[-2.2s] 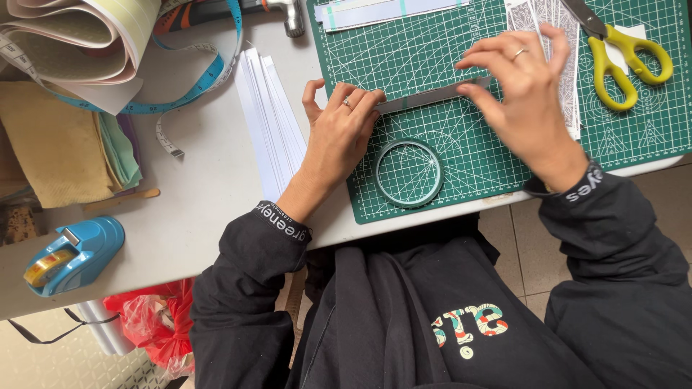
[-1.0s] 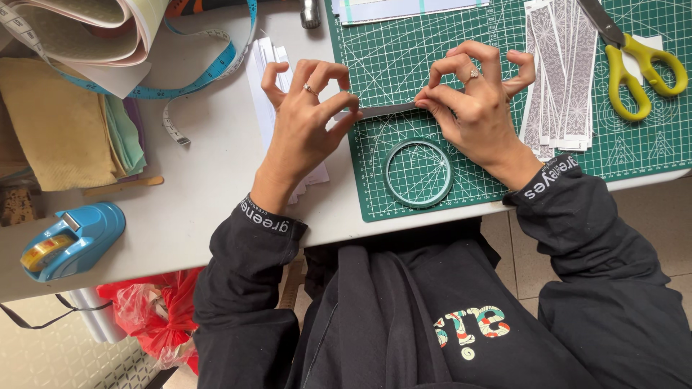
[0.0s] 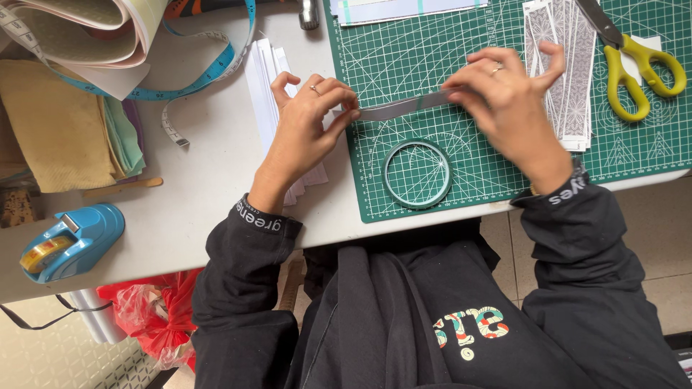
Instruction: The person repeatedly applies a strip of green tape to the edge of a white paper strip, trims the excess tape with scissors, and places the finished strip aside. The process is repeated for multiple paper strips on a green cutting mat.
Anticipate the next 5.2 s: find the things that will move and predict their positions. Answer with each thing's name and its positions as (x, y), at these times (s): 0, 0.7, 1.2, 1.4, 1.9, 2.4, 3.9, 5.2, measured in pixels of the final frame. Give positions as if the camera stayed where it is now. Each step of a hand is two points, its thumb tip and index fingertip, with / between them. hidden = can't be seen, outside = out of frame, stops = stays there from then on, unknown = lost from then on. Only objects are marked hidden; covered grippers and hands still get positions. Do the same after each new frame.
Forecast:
white and grey paper strip with green tape: (415, 105) (414, 90) (419, 91) (421, 91) (422, 85) (423, 85) (419, 87) (417, 91)
left hand: (356, 112)/(355, 112) (358, 101)/(353, 82) (371, 133)/(362, 92) (354, 104)/(365, 98) (355, 106)/(358, 87) (352, 100)/(353, 86) (358, 104)/(360, 80) (359, 102)/(360, 79)
right hand: (450, 94)/(448, 90) (488, 89)/(488, 63) (499, 72)/(499, 67) (513, 74)/(506, 72) (508, 79)/(507, 74) (501, 78)/(506, 73) (463, 99)/(463, 75) (422, 94)/(428, 94)

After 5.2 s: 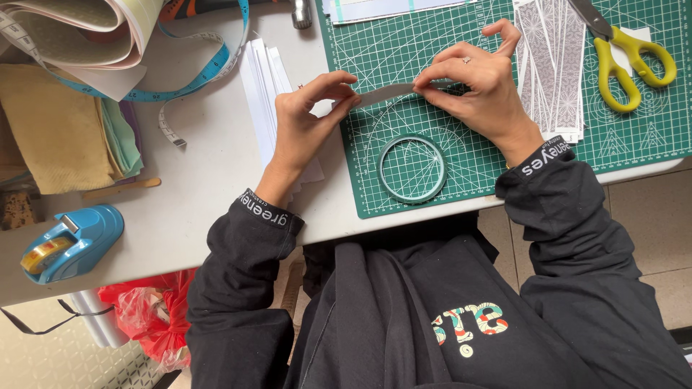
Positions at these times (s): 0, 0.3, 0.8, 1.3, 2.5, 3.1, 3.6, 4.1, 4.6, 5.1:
white and grey paper strip with green tape: (411, 88) (408, 91) (415, 71) (409, 6) (403, 6) stops
grey patterned paper strip: hidden hidden hidden hidden (577, 73) (641, 50) (431, 108) (422, 108) stops
plain white paper strip: hidden hidden hidden hidden hidden hidden hidden hidden (258, 115) (249, 78)
left hand: (355, 101)/(355, 78) (352, 96)/(352, 73) (345, 92)/(357, 81) (342, 47)/(346, 38) (377, 47)/outside (385, 95)/(365, 10) (383, 134)/(399, 95) (348, 114)/(334, 89) (263, 132)/(253, 120) (244, 106)/(239, 99)
right hand: (418, 92)/(423, 92) (415, 92)/(418, 88) (484, 61)/(475, 64) (501, 9)/(480, 13) (569, 123)/(593, 107) (625, 128)/(637, 121) (486, 102)/(489, 89) (485, 114)/(500, 92) (508, 108)/(521, 91) (461, 124)/(459, 116)

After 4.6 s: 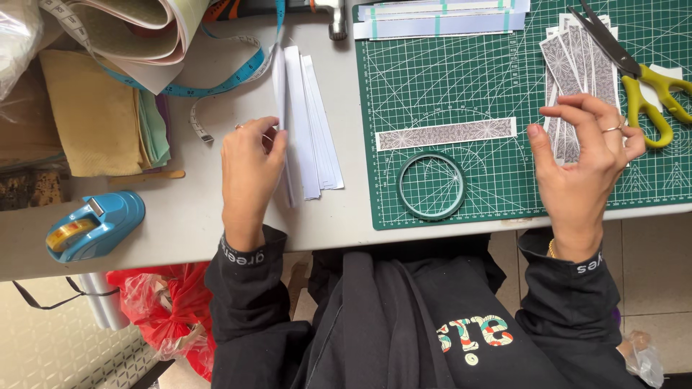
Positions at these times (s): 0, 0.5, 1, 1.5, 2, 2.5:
plain white paper strip: (281, 117) (278, 81) (470, 125) (454, 123) (448, 133) (448, 126)
left hand: (284, 134)/(276, 121) (270, 108)/(266, 100) (427, 138)/(457, 95) (384, 144)/(402, 121) (387, 145)/(393, 132) (384, 138)/(394, 120)
right hand: (530, 134)/(545, 118) (481, 145)/(480, 137) (492, 136)/(496, 98) (498, 119)/(507, 99) (501, 124)/(506, 121) (507, 127)/(511, 116)

